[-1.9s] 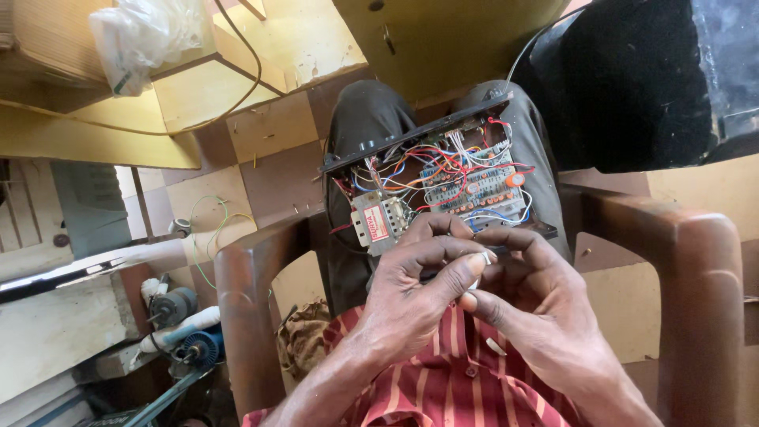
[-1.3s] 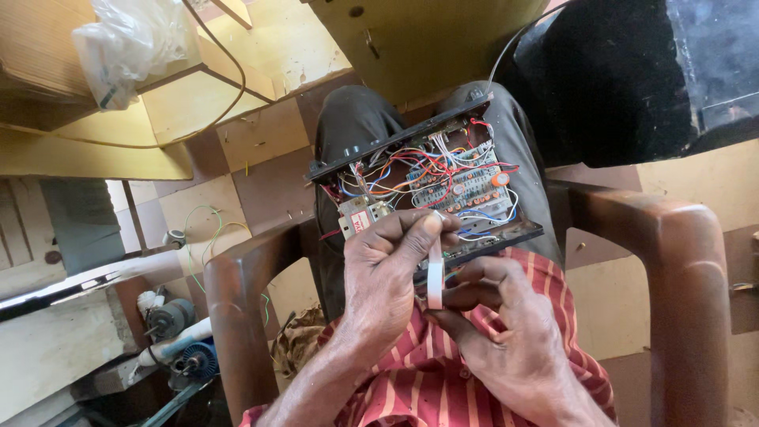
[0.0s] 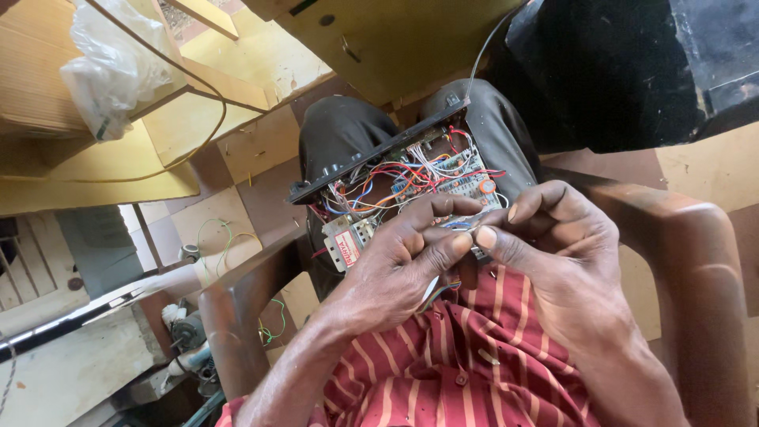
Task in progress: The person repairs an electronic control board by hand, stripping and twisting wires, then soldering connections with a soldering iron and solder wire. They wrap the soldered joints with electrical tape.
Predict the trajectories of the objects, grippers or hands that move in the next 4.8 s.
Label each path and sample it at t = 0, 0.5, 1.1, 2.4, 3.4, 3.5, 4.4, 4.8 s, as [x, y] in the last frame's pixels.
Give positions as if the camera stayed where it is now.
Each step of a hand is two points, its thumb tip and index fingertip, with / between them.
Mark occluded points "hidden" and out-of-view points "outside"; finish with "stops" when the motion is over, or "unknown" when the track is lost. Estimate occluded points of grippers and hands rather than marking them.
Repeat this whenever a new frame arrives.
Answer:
white electrical tape roll: [431, 288] hidden hidden [428, 208] [429, 178] [431, 183] [433, 178] [444, 171]
thin spliced wires: hidden hidden hidden hidden [461, 151] [462, 153] [441, 157] [441, 148]
left hand: [466, 238]/[479, 209] [472, 208]/[473, 206] [451, 160]/[449, 165] [446, 159]/[457, 174] [437, 197]/[433, 195] [434, 203]/[435, 199] [441, 154]/[410, 186] [467, 200]/[426, 198]
right hand: [495, 236]/[515, 219] [494, 209]/[518, 195] [491, 164]/[503, 135] [464, 197]/[478, 122] [456, 165]/[483, 128] [454, 165]/[479, 135] [448, 179]/[451, 163] [454, 175]/[453, 166]

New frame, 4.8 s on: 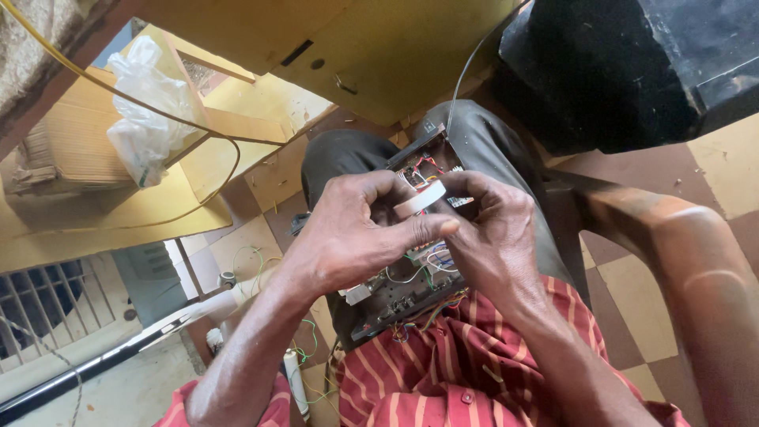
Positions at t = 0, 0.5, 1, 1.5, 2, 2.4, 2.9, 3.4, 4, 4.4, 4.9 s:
white electrical tape roll: [420, 199] [478, 138] [476, 136] [449, 176] [435, 176] [434, 175] [436, 177] [427, 172] [402, 182] [401, 179] [417, 150]
thin spliced wires: [421, 176] [443, 193] [442, 189] [434, 195] [441, 185] [443, 181] [447, 171] [443, 175] [438, 179] [438, 181] [433, 183]
left hand: [441, 226]/[408, 224] [488, 158]/[461, 169] [484, 150]/[458, 147] [470, 147]/[449, 134] [422, 199]/[424, 183] [427, 194]/[438, 176] [428, 183]/[432, 175] [435, 198]/[429, 177] [419, 195]/[405, 189] [416, 183]/[404, 173] [428, 147]/[413, 127]
right hand: [436, 200]/[435, 190] [449, 188]/[444, 192] [456, 184]/[456, 181] [445, 188]/[461, 185] [443, 185]/[441, 181] [447, 181]/[446, 179] [449, 178]/[450, 178] [460, 175]/[455, 177] [447, 186]/[450, 172] [444, 189]/[447, 179] [437, 191]/[438, 181]

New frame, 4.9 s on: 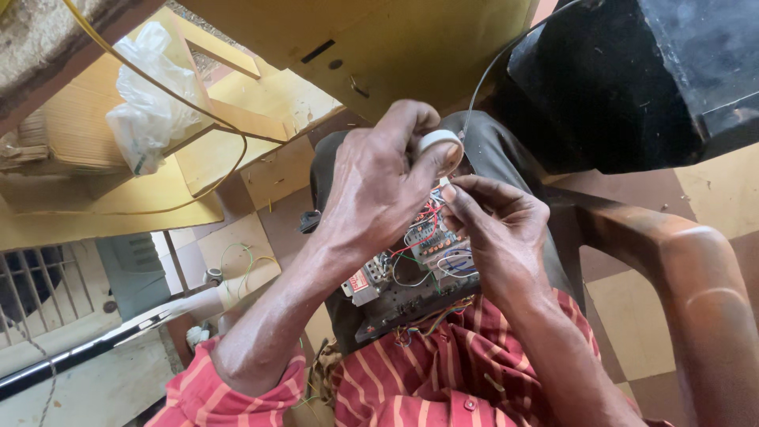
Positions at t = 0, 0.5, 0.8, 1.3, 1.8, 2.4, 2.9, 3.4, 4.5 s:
white electrical tape roll: [440, 149] [462, 156] [472, 160] [453, 178] [430, 174] [501, 134] [479, 160] [451, 176] [437, 172]
thin spliced wires: [445, 185] [456, 183] [463, 181] [469, 172] [460, 175] [459, 178] [458, 180] [468, 166] [458, 186]
left hand: [452, 147]/[437, 127] [505, 148]/[491, 139] [469, 137]/[464, 134] [447, 187]/[440, 182] [433, 160]/[428, 161] [506, 140]/[500, 124] [475, 129]/[468, 125] [449, 194]/[443, 182] [428, 187]/[433, 163]
right hand: [449, 193]/[450, 184] [458, 193]/[460, 180] [473, 179]/[470, 172] [472, 174]/[466, 176] [467, 177]/[465, 177] [465, 184]/[463, 178] [464, 176]/[470, 176] [472, 168]/[477, 165] [465, 182]/[455, 174]

